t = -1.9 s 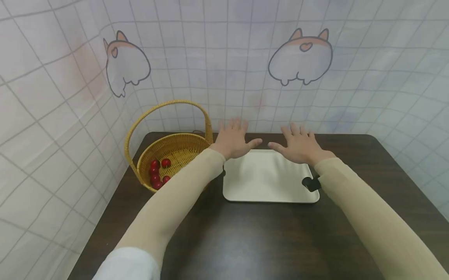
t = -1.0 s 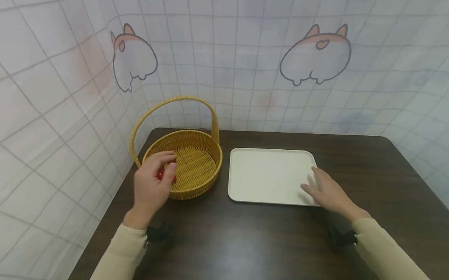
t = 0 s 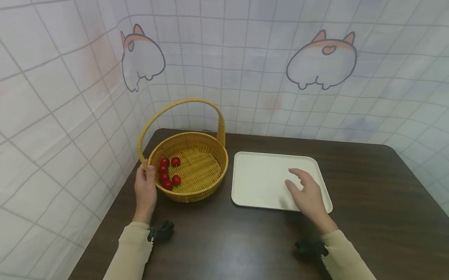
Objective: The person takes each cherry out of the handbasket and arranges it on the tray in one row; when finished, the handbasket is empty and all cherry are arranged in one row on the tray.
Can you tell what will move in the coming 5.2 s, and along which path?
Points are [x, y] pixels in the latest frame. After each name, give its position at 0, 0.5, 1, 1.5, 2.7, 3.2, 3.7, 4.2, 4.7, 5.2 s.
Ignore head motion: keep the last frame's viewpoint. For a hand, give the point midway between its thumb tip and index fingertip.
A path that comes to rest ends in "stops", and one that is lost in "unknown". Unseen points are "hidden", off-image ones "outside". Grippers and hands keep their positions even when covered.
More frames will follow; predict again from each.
red cherry: [176, 180] [176, 180] [176, 180] [178, 183] [189, 173] [231, 166] [261, 171] [257, 173] [244, 172] [242, 172]
left hand: [155, 164] [162, 171] stops
right hand: [285, 173] [232, 168] [194, 165] [181, 174] [186, 172] [227, 164] [258, 168] [254, 172] [244, 170] [243, 170]

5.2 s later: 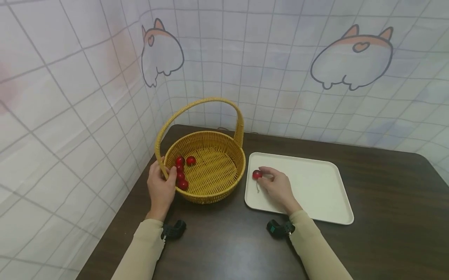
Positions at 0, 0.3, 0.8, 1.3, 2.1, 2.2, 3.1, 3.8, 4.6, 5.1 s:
red cherry: [183, 184] [183, 184] [183, 184] [183, 184] [183, 184] [183, 184] [182, 186] [195, 176] [246, 167] [273, 169]
left hand: [175, 170] [174, 169] [174, 163] [174, 162] stops
right hand: [258, 173] [258, 172] [266, 166] [231, 163] [184, 177] [183, 179] [183, 185] [195, 175] [245, 167] [269, 167]

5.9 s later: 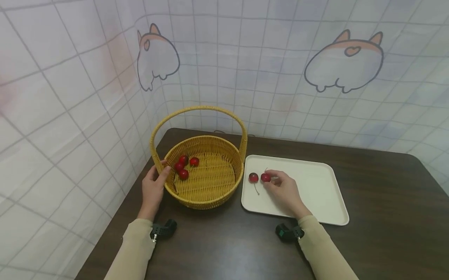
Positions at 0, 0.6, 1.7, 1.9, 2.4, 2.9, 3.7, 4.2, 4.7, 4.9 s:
red cherry: [184, 174] [184, 174] [184, 174] [184, 174] [184, 174] [184, 174] [182, 176] [181, 184] [186, 183] [192, 179]
right hand: [263, 176] [263, 178] [269, 168] [260, 165] [208, 163] [190, 164] [184, 175] [183, 183] [187, 181] [192, 178]

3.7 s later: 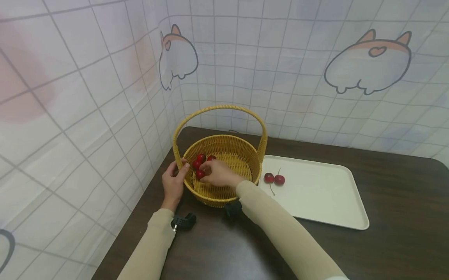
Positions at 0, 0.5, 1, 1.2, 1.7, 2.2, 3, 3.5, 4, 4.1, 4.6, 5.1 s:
red cherry: [200, 174] [200, 181] [205, 181] [211, 177] [233, 176] [261, 179] [292, 176] [292, 180] stops
right hand: [201, 174] [199, 181] [203, 180] [209, 176] [230, 175] [258, 178] [289, 174] [290, 178] [290, 180] [290, 180] [295, 177] [289, 164]

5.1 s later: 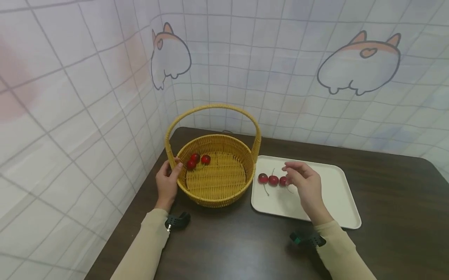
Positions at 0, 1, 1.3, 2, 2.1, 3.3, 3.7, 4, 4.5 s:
red cherry: [206, 159] [206, 159] [206, 159] [205, 160] [205, 161] [205, 165] [222, 163] [241, 168] [267, 177]
right hand: [283, 164] [215, 146] [213, 139] [205, 157] [203, 159] [202, 165] [219, 161] [239, 168] [263, 172]

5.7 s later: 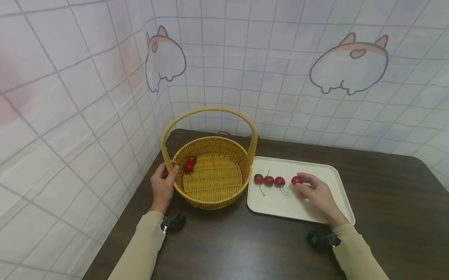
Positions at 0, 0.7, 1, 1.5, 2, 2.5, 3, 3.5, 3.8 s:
right hand: [293, 177] [290, 180] [290, 181] [289, 181] [290, 179] [300, 177] [280, 168] [231, 161] [214, 160]

